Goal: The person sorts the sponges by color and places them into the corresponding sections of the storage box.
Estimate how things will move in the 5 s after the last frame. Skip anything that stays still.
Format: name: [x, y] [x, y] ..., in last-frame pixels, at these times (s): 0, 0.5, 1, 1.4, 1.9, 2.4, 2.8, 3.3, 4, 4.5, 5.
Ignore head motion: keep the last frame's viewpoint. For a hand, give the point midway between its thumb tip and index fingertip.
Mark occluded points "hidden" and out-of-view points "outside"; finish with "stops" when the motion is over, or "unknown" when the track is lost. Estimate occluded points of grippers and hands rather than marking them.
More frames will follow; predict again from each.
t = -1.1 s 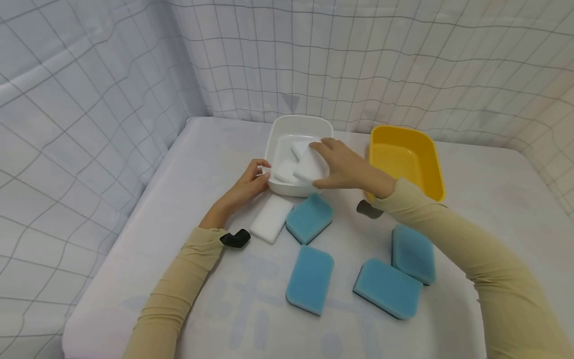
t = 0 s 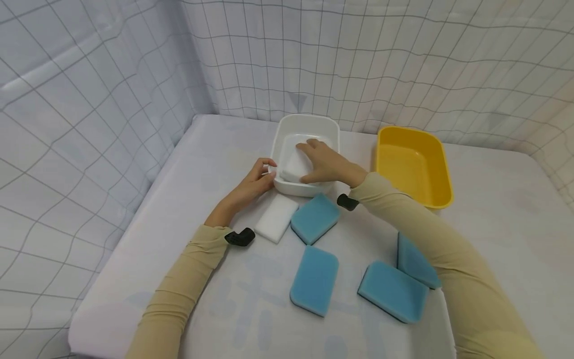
left hand: [267, 169] [267, 170] [267, 170] [267, 170] [267, 171] [266, 173] [259, 179] [253, 217] [265, 240] [263, 236] [255, 232]
right hand: [290, 163] [286, 164] [286, 160] [298, 148] [320, 165] [319, 177] stops

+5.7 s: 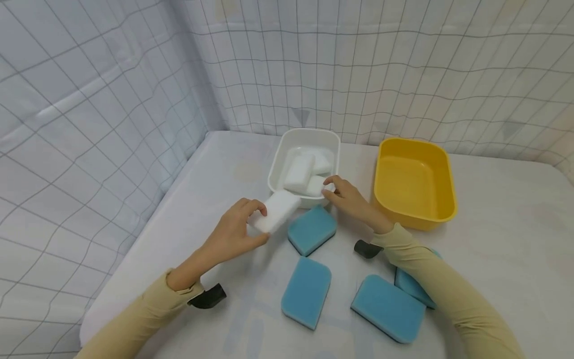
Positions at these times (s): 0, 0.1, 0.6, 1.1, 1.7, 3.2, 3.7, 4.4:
white sponge: [276, 211] [278, 207] [286, 195] [293, 181] [296, 172] stops
left hand: [257, 226] [259, 222] [269, 206] [276, 193] [281, 183] [285, 177] [281, 202] [286, 234]

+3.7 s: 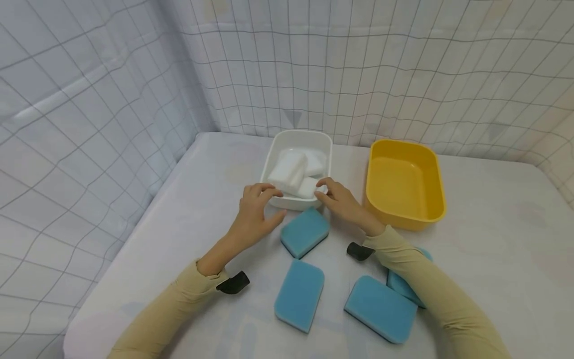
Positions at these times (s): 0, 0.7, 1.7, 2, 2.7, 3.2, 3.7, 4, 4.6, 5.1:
blue sponge: [305, 232] [305, 232] [305, 232] [305, 232] [305, 233] [306, 233] [307, 231] [308, 227] [320, 227] [338, 217]
left hand: [274, 204] [279, 237] [286, 239] [289, 240] [292, 241] [292, 241] [291, 238] [291, 231] [304, 230] [320, 222]
right hand: [307, 190] [312, 182] [439, 183] [439, 197] [425, 206] stops

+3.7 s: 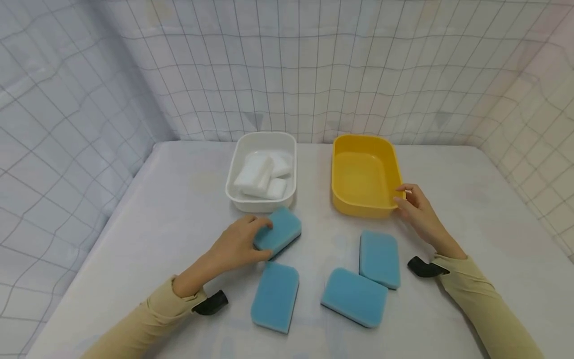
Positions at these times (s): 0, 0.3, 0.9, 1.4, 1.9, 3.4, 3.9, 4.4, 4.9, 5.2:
blue sponge: [278, 232] [278, 228] [290, 226] [306, 215] [321, 208] [357, 182] [363, 175] stops
left hand: [262, 241] [261, 234] [273, 232] [289, 221] [305, 214] [342, 185] [349, 180] [354, 182] stops

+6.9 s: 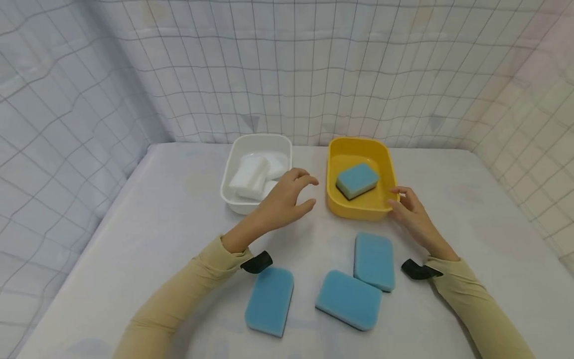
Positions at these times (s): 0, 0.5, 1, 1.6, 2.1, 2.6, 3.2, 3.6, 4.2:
blue sponge: [270, 300] [270, 300] [270, 300] [270, 300] [270, 300] [271, 304] [271, 304] [272, 302] [277, 289]
left hand: [307, 193] [297, 212] [289, 232] [279, 265] [269, 286] [263, 302] [264, 301] [266, 297] [270, 284]

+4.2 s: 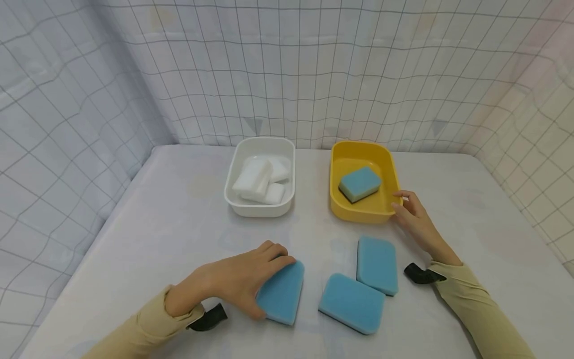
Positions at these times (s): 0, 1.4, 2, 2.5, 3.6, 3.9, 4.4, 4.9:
blue sponge: [281, 291] [304, 257] [314, 245] [326, 234] [345, 216] [349, 211] [355, 201] [361, 191]
left hand: [274, 286] [295, 253] [307, 241] [318, 230] [336, 212] [340, 206] [344, 196] [349, 186]

